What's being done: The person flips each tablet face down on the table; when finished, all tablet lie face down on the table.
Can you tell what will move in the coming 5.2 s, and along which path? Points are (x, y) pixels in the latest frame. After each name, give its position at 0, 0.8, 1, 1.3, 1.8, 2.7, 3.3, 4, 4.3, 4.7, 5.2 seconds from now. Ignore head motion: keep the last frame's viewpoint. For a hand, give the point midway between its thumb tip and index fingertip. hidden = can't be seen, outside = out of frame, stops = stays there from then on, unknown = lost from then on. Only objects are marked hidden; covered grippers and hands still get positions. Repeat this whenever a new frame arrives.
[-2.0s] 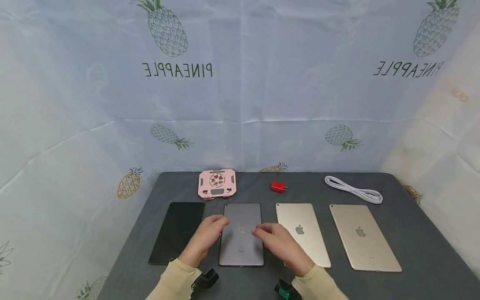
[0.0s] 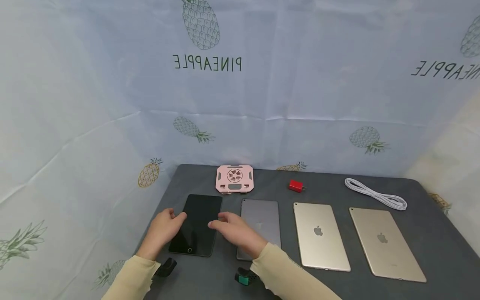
dark gray tablet with black screen: (197, 224) (196, 223) (195, 223) (194, 221) (199, 216) (204, 217) (205, 218) (208, 218) (208, 218) (205, 221) (207, 222)
left hand: (178, 213) (179, 214) (176, 212) (176, 210) (182, 202) (194, 203) (199, 212) (198, 216) (197, 215) (193, 215) (191, 215)
right hand: (214, 222) (207, 219) (207, 219) (206, 220) (203, 218) (201, 216) (201, 217) (206, 215) (206, 217) (207, 222) (221, 219)

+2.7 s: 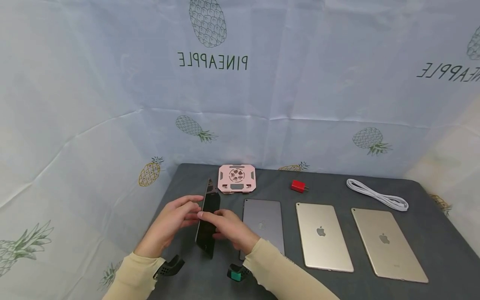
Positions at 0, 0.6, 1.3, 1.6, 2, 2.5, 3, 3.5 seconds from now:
left hand: (198, 204) (202, 213) (201, 216) (200, 215) (196, 215) stops
right hand: (205, 217) (205, 217) (210, 215) (210, 217) (210, 223) (224, 219) (224, 221) unknown

